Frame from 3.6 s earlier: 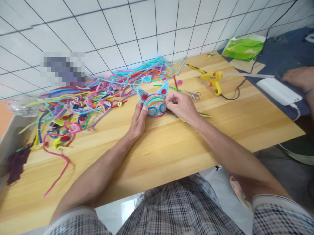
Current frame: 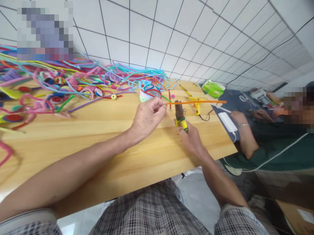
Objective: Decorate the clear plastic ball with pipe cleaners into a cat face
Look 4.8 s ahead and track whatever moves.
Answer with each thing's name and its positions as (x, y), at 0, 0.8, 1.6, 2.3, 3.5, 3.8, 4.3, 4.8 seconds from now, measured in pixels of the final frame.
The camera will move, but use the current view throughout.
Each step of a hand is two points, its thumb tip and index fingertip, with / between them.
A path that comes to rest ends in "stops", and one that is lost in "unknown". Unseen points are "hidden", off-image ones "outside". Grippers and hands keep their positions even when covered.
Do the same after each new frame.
yellow and green handled pliers: (181, 117) (180, 124) (179, 120) (179, 119) (173, 116) (183, 122) (187, 127) (197, 130)
long orange pipe cleaner: (195, 102) (203, 108) (201, 115) (203, 114) (192, 105) (185, 106) (180, 105) (191, 103)
left hand: (163, 108)/(166, 111) (166, 111)/(166, 117) (167, 116)/(170, 120) (167, 115)/(168, 121) (160, 113)/(163, 117) (163, 115)/(165, 120) (169, 116)/(169, 118) (173, 122)/(169, 126)
right hand: (177, 128)/(174, 124) (175, 129)/(175, 122) (172, 126)/(172, 122) (172, 125)/(173, 121) (169, 122)/(169, 118) (184, 126)/(184, 118) (183, 130)/(185, 123) (173, 113)/(177, 121)

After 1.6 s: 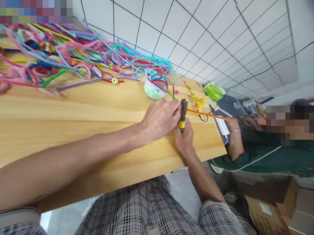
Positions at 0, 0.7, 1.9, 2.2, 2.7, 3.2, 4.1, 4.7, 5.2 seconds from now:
yellow and green handled pliers: (183, 117) (183, 116) (176, 112) (184, 120) (187, 125) (203, 130) stops
long orange pipe cleaner: (209, 115) (212, 114) (197, 103) (189, 103) (183, 102) (193, 101) (190, 100) (184, 89) (186, 89)
short orange pipe cleaner piece: hidden hidden hidden hidden hidden hidden hidden (166, 119) (168, 107)
left hand: (173, 111)/(176, 116) (174, 110)/(175, 117) (166, 107)/(169, 111) (169, 109)/(170, 115) (174, 111)/(175, 113) (178, 118)/(173, 121) (181, 124)/(174, 128) (174, 109)/(168, 112) (169, 107)/(167, 107)
right hand: (174, 122)/(174, 118) (175, 122)/(175, 118) (171, 117)/(171, 114) (184, 124)/(185, 116) (183, 127)/(185, 121) (181, 108)/(182, 118) (184, 107)/(184, 118) (180, 94)/(182, 101) (172, 108)/(167, 109)

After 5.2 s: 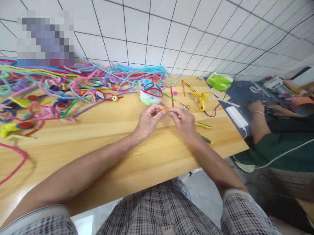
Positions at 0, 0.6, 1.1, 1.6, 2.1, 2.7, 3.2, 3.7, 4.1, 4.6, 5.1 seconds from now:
clear plastic ball with pipe cleaner cat face: (151, 94) (151, 94) (151, 94) (152, 95) (154, 101) (152, 106) (154, 107) stops
yellow hot glue gun: (201, 98) (201, 98) (201, 98) (201, 98) (201, 98) (201, 98) (202, 98) (202, 88) (177, 109) (174, 111) (173, 112)
short orange pipe cleaner piece: (166, 110) (164, 113) (167, 112) (168, 107) (168, 102) (172, 110) (163, 130) stops
left hand: (165, 111)/(163, 112) (164, 114)/(164, 115) (166, 112)/(166, 114) (150, 97)/(147, 95) (160, 109)/(150, 96) (159, 114)/(147, 100) (160, 117)/(148, 100) (159, 116)/(147, 97) (159, 114)/(144, 94) (160, 116)/(147, 95) (161, 116)/(148, 95)
right hand: (169, 111)/(166, 112) (166, 112)/(168, 115) (167, 114)/(170, 114) (160, 90)/(167, 93) (166, 107)/(169, 107) (177, 114)/(175, 114) (198, 105)/(204, 104) (195, 95)/(195, 95) (173, 116)/(174, 114) (174, 118)/(173, 116) (173, 118)/(172, 117)

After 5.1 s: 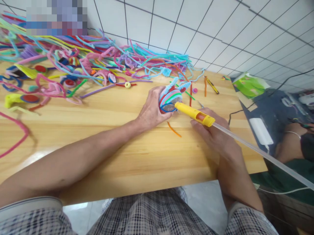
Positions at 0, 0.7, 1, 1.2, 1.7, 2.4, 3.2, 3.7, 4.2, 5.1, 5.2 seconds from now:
yellow hot glue gun: (196, 114) (196, 114) (196, 114) (197, 114) (198, 113) (197, 113) (199, 112) (212, 108) (216, 108) stops
left hand: (176, 115)/(166, 88) (175, 115)/(166, 88) (176, 116)/(166, 88) (177, 116)/(167, 88) (176, 115)/(166, 88) (176, 115)/(166, 88) (176, 115)/(166, 88) (174, 114)/(162, 89) (170, 114)/(160, 90) stops
right hand: (192, 121)/(191, 119) (192, 120)/(192, 120) (192, 120)/(193, 121) (193, 119)/(194, 121) (193, 119)/(194, 120) (192, 120)/(193, 120) (193, 120)/(193, 117) (199, 115)/(200, 118) (202, 115)/(204, 121) (201, 116)/(207, 125) (201, 116)/(207, 124)

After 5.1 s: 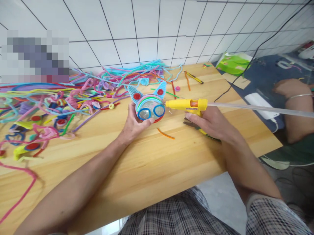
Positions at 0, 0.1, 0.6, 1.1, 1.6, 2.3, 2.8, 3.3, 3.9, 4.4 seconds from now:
yellow hot glue gun: (188, 105) (188, 105) (188, 105) (186, 105) (202, 93) (216, 90) (213, 91) stops
short orange pipe cleaner piece: (165, 134) (165, 134) (165, 134) (165, 134) (165, 134) (165, 134) (163, 133) (167, 123) (155, 111) (154, 112)
left hand: (154, 121)/(140, 102) (154, 121)/(141, 102) (155, 121)/(141, 102) (154, 121)/(141, 102) (156, 121)/(140, 104) (159, 122)/(143, 104) (160, 121)/(144, 100) (161, 120)/(147, 100) (162, 120)/(148, 100) unknown
right hand: (182, 114)/(194, 120) (182, 114)/(193, 120) (182, 114)/(194, 119) (180, 114)/(188, 119) (191, 101)/(189, 104) (210, 97)/(213, 98) (172, 134)/(172, 133) (174, 127)/(172, 126) (157, 106)/(166, 111) (159, 108)/(161, 109)

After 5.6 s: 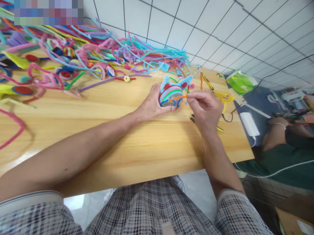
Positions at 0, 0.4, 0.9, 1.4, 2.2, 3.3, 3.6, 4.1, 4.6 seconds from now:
left hand: (176, 111)/(169, 85) (176, 111)/(169, 85) (176, 110)/(170, 86) (171, 99)/(172, 87) (169, 99)/(169, 87) (168, 98)/(166, 88) (168, 99)/(166, 88) (174, 99)/(166, 87) (176, 100)/(166, 87)
right hand: (187, 96)/(184, 97) (187, 93)/(183, 95) (185, 93)/(182, 94) (184, 93)/(181, 94) (184, 95)/(180, 94) (182, 97)/(179, 95) stops

